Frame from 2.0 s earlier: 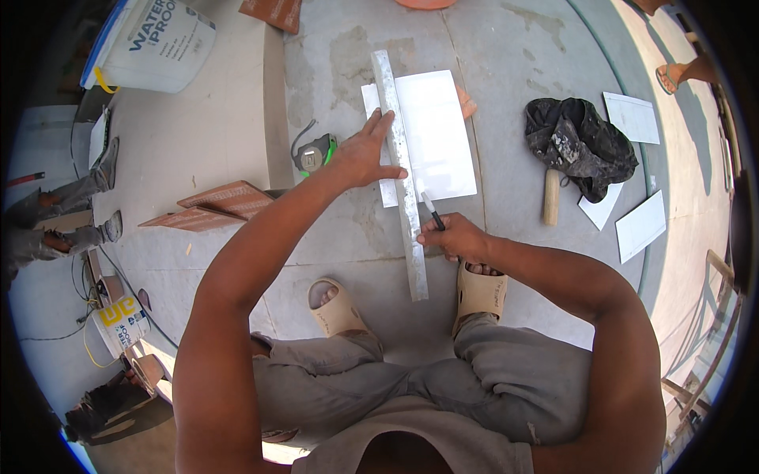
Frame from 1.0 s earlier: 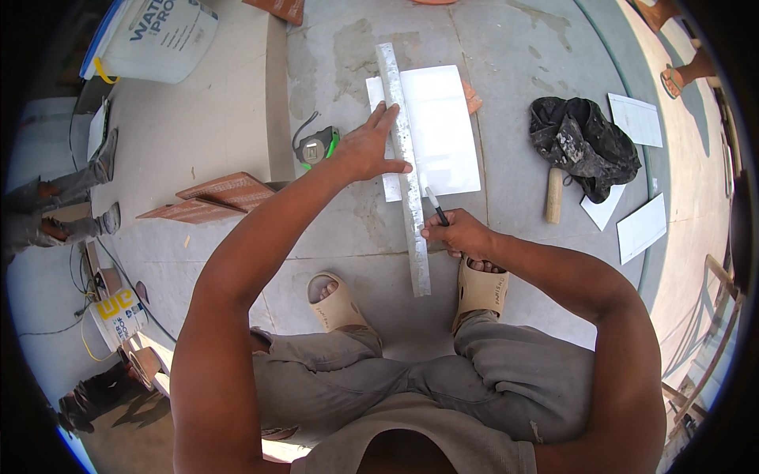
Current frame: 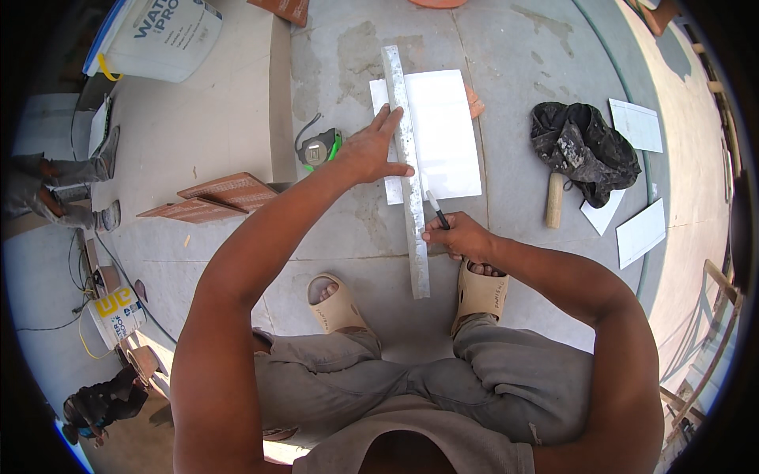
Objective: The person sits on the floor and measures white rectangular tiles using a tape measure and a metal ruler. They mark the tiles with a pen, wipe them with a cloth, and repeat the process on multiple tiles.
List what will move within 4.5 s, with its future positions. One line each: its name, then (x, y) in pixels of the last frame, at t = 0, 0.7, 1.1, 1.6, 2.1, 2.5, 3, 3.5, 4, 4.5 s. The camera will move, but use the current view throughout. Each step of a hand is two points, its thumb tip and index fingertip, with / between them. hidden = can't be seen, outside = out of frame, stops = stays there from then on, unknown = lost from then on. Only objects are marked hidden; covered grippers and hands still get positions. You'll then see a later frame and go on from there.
long metal ruler: (409, 172) (409, 171) (409, 172) (409, 171) (410, 170) (411, 171) (409, 171) (409, 171) (409, 170) (388, 170)
black pen with white cap: (441, 218) (442, 217) (442, 217) (463, 156) (430, 86) (423, 81) (431, 137) (445, 232) (491, 180) (498, 190)
right hand: (423, 235)/(429, 239) (423, 235)/(429, 239) (424, 235)/(430, 238) (456, 144)/(452, 164) (425, 90)/(425, 80) (417, 89)/(419, 77) (427, 145)/(428, 136) (440, 238)/(441, 225) (472, 177)/(487, 179) (470, 164)/(471, 170)

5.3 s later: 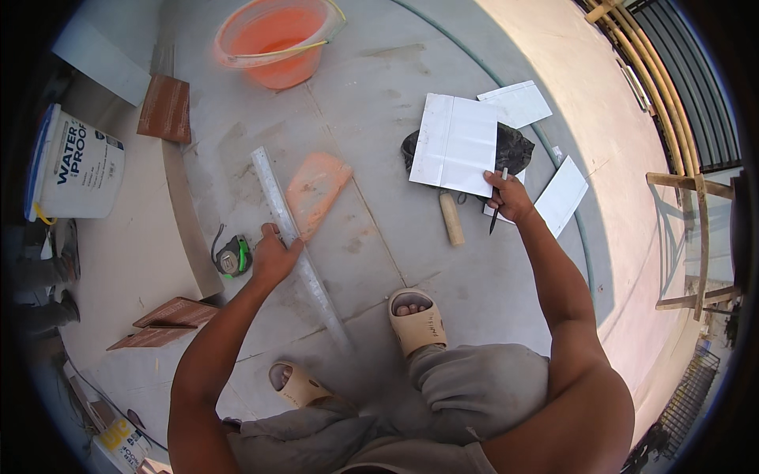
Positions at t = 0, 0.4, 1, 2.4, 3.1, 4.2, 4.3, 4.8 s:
long metal ruler: (296, 249) (302, 248) (307, 248) (437, 271) stops
white rectangular tile: (454, 143) (458, 145) (455, 137) (455, 137) (455, 137) (424, 104) (401, 87) (369, 87)
white rectangular tile: hidden hidden hidden (183, 396) (258, 260) (295, 214) stops
black pen with white cap: (497, 201) (505, 161) (355, 278) hidden (353, 158) (467, 161) (433, 142) (364, 156)
orange brick: (317, 192) (317, 192) (317, 192) (303, 202) (302, 188) stops
left hand: (299, 242)/(274, 231) (265, 263)/(248, 247) (263, 329)/(252, 321) (205, 436)/(203, 425) (242, 304)/(248, 290) (280, 253)/(281, 255) (281, 253)/(281, 256) (279, 278)/(273, 275)
right hand: (486, 172)/(490, 178) (483, 162)/(493, 155) (322, 283)/(330, 282) (350, 162)/(361, 136) (343, 173)/(344, 153) (451, 131)/(453, 138) (420, 110)/(421, 118) (361, 119)/(361, 124)

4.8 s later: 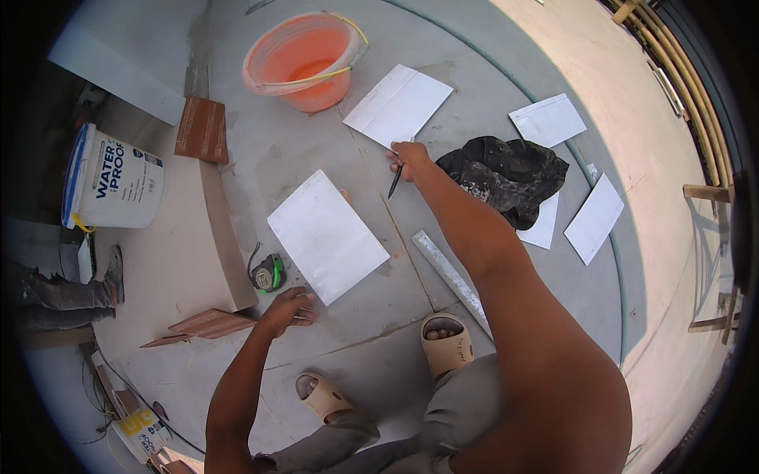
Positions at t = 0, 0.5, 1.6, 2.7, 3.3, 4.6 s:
white rectangular tile: (327, 236) (327, 236) (328, 257) (328, 242) (327, 237) (324, 259)
black pen with white cap: (396, 178) (509, 183) hidden hidden (394, 201) hidden
black cloth: (503, 175) (492, 182) (342, 240) (319, 221) (365, 252) (345, 220)
left hand: (310, 296)/(306, 291) (309, 285)/(301, 276) (320, 269)/(313, 255) (325, 266)/(320, 249) (313, 257)/(314, 251) (315, 258)/(316, 253)
right hand: (392, 141)/(393, 146) (502, 193)/(505, 176) (317, 228)/(304, 215) (322, 198)/(308, 182) (383, 213)/(397, 203) (325, 236)/(315, 220)

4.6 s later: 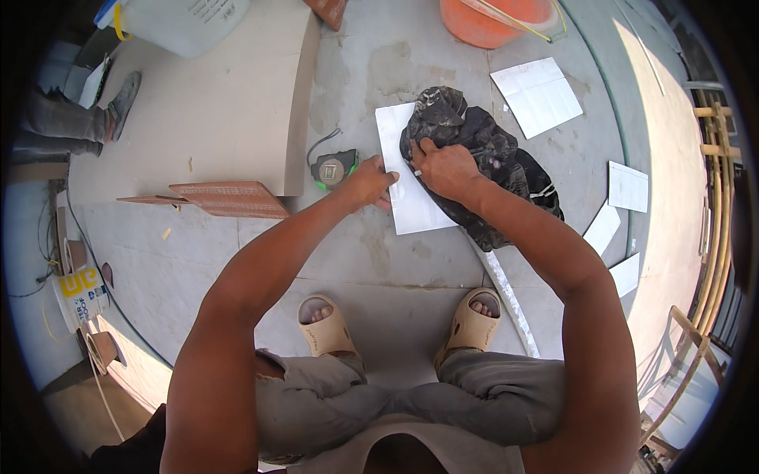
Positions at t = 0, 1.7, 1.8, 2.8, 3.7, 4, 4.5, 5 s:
white rectangular tile: (415, 184) (433, 171) (431, 172) (436, 165) stops
black pen with white cap: hidden hidden hidden (582, 196) (502, 217) (509, 244) (446, 285) (507, 248)
black cloth: (484, 164) (499, 179) (495, 172) (546, 180) (568, 195) stops
green and black tape measure: (334, 169) (334, 169) (334, 169) (334, 169) (344, 163) (340, 176) (383, 286) (337, 246)
left hand: (397, 176)/(393, 171) (397, 177)/(394, 171) (397, 177)/(394, 172) (388, 170)/(374, 170) (351, 193)/(341, 143) (347, 194)/(330, 164) (391, 298)/(398, 270) (374, 237)/(349, 228)
right hand: (422, 160)/(417, 139) (456, 160)/(447, 133) (445, 162)/(434, 135) (562, 187)/(554, 178) (502, 226)/(504, 213) (502, 251)/(508, 245) (412, 285)/(410, 278) (490, 227)/(490, 228)

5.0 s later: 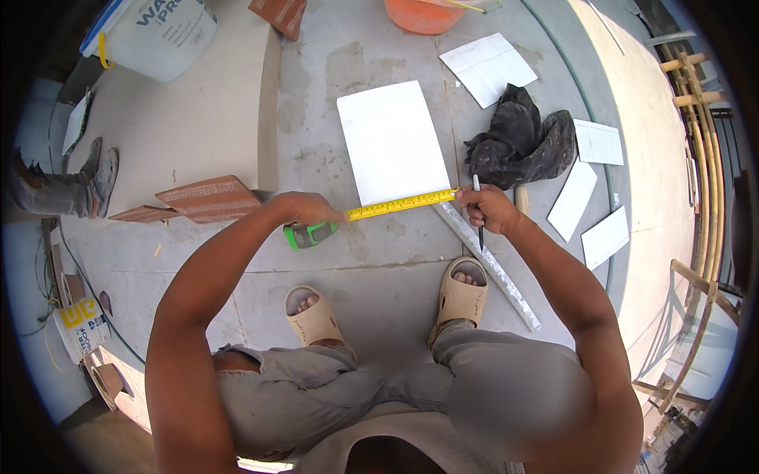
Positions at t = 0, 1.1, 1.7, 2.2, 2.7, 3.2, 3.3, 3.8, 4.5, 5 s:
black pen with white cap: (479, 213) (451, 167) (425, 178) (424, 179) (423, 179) (459, 138) (493, 112) (503, 102) (396, 74) (395, 80)
green and black tape measure: (311, 232) (313, 232) (312, 234) (313, 234) (313, 235) (315, 227) (313, 203) (290, 134) stops
left hand: (347, 222)/(325, 221) (344, 221)/(327, 221) (343, 223)/(325, 221) (345, 222)/(327, 223) (344, 223)/(327, 222) (347, 213)/(329, 215) (349, 189)/(330, 192) (320, 121)/(301, 129) stops
right hand: (457, 195)/(459, 197) (436, 157)/(438, 170) (408, 184)/(411, 189) (409, 185)/(411, 190) (408, 186)/(410, 190) (439, 131)/(434, 138) (479, 98)/(466, 103) (487, 92)/(478, 94) (377, 79)/(378, 82) (377, 86)/(378, 89)

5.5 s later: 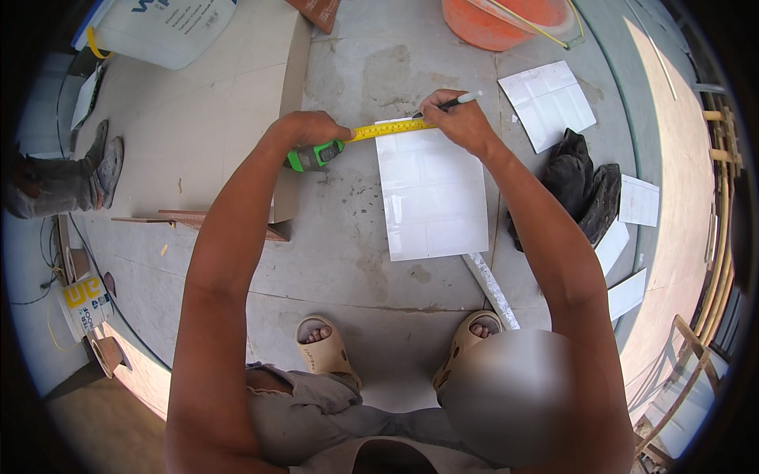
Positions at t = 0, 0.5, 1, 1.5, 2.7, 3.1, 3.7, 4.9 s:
long metal ruler: (493, 294) (493, 294) (489, 282) (499, 256) (402, 207) stops
black pen with white cap: (445, 105) (520, 113) (503, 293) hidden (476, 291) (459, 297) stops
green and black tape measure: (315, 154) (322, 180) (316, 280) (328, 266) stops
left hand: (350, 141)/(331, 139) (371, 162)/(340, 162) (349, 262)/(332, 239) (386, 215)/(373, 205) (398, 178)/(400, 182) (410, 184)/(391, 188) (408, 211)/(384, 142) (413, 223)/(387, 142)
right hand: (425, 110)/(426, 112) (494, 100)/(488, 112) (496, 308)/(509, 290) (514, 324)/(526, 306) (457, 309)/(459, 298) (444, 318)/(445, 308) (442, 316)/(447, 312) (446, 321)/(450, 317)

